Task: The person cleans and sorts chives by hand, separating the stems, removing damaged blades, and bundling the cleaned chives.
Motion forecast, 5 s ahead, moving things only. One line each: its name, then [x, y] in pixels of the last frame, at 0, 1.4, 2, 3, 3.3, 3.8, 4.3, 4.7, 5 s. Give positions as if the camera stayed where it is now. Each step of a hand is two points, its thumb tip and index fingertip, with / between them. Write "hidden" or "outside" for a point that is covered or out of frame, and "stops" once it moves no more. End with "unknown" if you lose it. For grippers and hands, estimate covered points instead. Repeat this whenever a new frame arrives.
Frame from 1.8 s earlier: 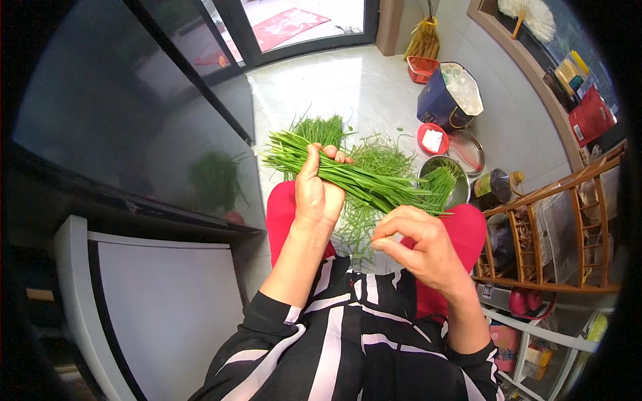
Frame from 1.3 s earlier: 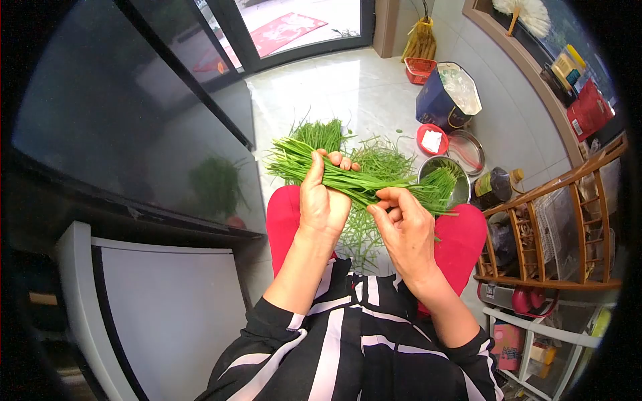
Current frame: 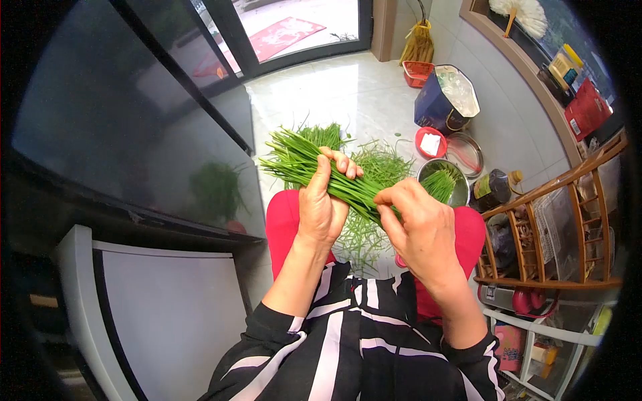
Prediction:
bunch of green chives: [349, 188] [330, 179] [334, 186] [335, 191] [328, 181] [332, 187] [328, 187] [331, 190] [332, 190]
right hand: [387, 207]/[388, 202] [391, 235]/[389, 229] [412, 207]/[413, 199] [422, 178]/[415, 180] [415, 226]/[410, 217] [388, 224]/[390, 216] [383, 223]/[389, 221] [394, 204]/[395, 209] [400, 212]/[395, 217]

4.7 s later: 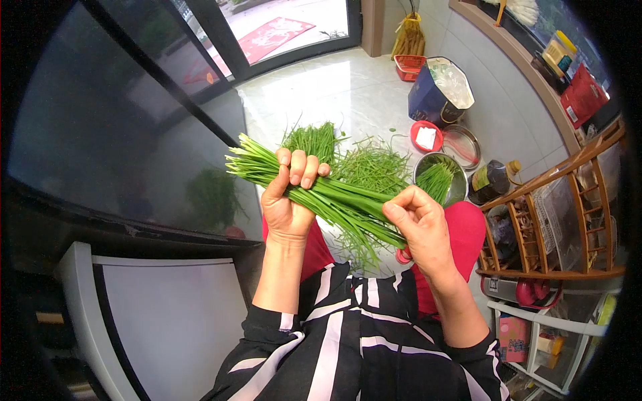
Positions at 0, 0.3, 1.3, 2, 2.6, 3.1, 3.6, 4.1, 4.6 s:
bunch of green chives: [321, 195] [322, 196] [318, 186] [326, 193] [327, 200] [330, 200] [349, 216] [321, 192] [325, 192]
left hand: [284, 165]/[285, 167] [284, 165]/[285, 166] [269, 162]/[271, 166] [280, 165]/[282, 165] [286, 170]/[287, 169] [291, 169]/[291, 169] [312, 169]/[316, 172] [271, 164]/[275, 166] [283, 161]/[287, 161]
right hand: [387, 205]/[389, 210] [393, 215]/[388, 219] [420, 196]/[416, 200] [402, 215]/[402, 207] [383, 222]/[387, 211] [378, 218]/[381, 212] [393, 181]/[388, 182] [415, 213]/[412, 213] [372, 227]/[372, 225]

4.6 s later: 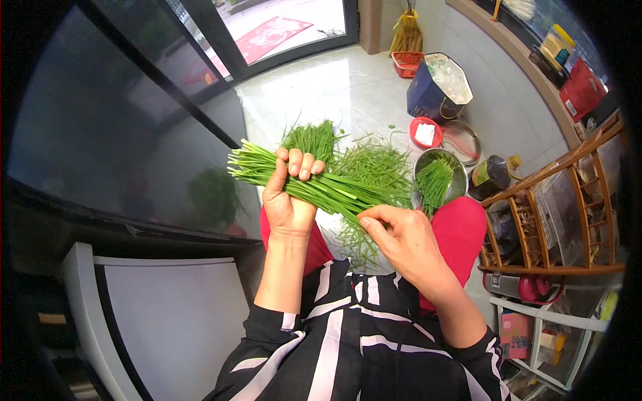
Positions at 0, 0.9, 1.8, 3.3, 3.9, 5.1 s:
left hand: [279, 158]/[283, 158] [255, 163]/[258, 168] [266, 160]/[272, 164] [254, 162]/[260, 169] [262, 160]/[268, 167] [272, 160]/[280, 166]
right hand: [369, 223]/[369, 220] [415, 212]/[411, 211] [381, 207]/[386, 204] [413, 216]/[410, 214] [379, 221]/[383, 211] [384, 210]/[393, 204]

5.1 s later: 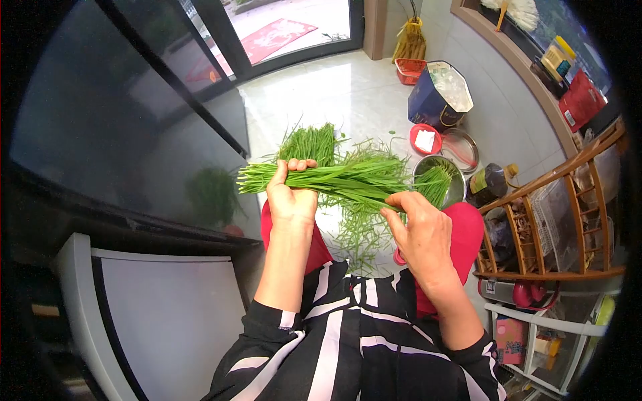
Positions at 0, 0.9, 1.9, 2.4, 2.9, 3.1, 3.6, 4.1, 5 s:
bunch of green chives: [329, 180] [329, 179] [338, 185] [340, 185] [343, 186] [343, 186] [332, 183] [350, 192] [321, 181]
left hand: [277, 160]/[285, 165] [274, 167]/[281, 169] [286, 163]/[294, 167] [291, 162]/[299, 168] [297, 161]/[304, 167] [302, 161]/[310, 167] [289, 164]/[297, 167] [318, 165]/[324, 170] [258, 149]/[266, 157]
right hand: [387, 211]/[396, 206] [392, 222]/[389, 222] [396, 203]/[400, 198] [391, 201]/[398, 196] [400, 191]/[403, 184] [408, 187]/[411, 185] [416, 204]/[415, 200] [366, 208]/[373, 202] [401, 223]/[404, 217]

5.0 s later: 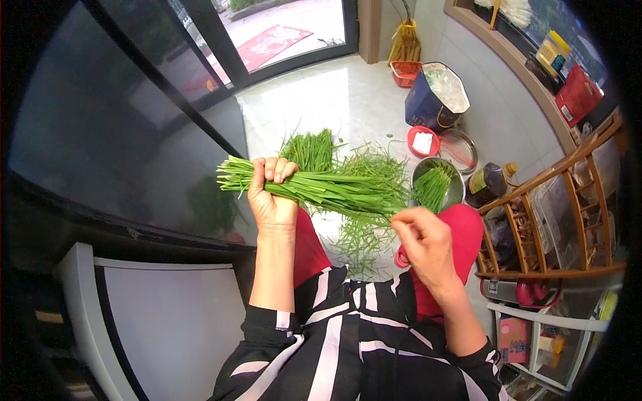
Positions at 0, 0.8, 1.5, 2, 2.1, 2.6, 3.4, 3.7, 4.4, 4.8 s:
bunch of green chives: [315, 188] [309, 197] [344, 203] [356, 194] [365, 188] [350, 205] [354, 209] [354, 209] [354, 211] [357, 218]
left hand: [253, 159]/[261, 166] [235, 163]/[255, 177] [333, 180]/[353, 200] [353, 193]/[368, 177] [352, 193]/[365, 167] [326, 173]/[339, 167] [333, 177]/[339, 168] [333, 178]/[337, 169] [340, 180]/[346, 175] [342, 184]/[348, 179]
right hand: [395, 228]/[398, 222] [413, 208]/[407, 211] [347, 238]/[352, 210] [353, 225]/[355, 225] [367, 214]/[369, 207] [367, 230]/[372, 202] [388, 209]/[381, 216] [397, 205]/[400, 187] [387, 205]/[393, 198] [390, 207]/[392, 201]

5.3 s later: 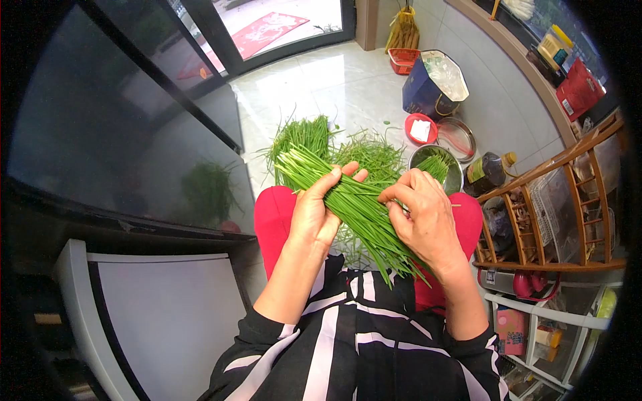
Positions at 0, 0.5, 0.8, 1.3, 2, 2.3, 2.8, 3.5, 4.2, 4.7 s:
left hand: [337, 170]/[340, 167] [344, 173]/[345, 167] [349, 175]/[350, 168] [346, 173]/[347, 165] [349, 173]/[350, 165] [351, 175]/[353, 166] [352, 176]/[353, 170] [352, 176]/[352, 174] [347, 172]/[349, 171] [354, 175]/[353, 170]
right hand: [395, 204]/[393, 200] [386, 202]/[385, 199] [385, 200]/[384, 198] [382, 204]/[384, 202] [381, 206]/[378, 207] [384, 208]/[382, 210] [390, 201]/[386, 203] [384, 192]/[380, 185] [397, 180]/[397, 185] [377, 196]/[382, 192]

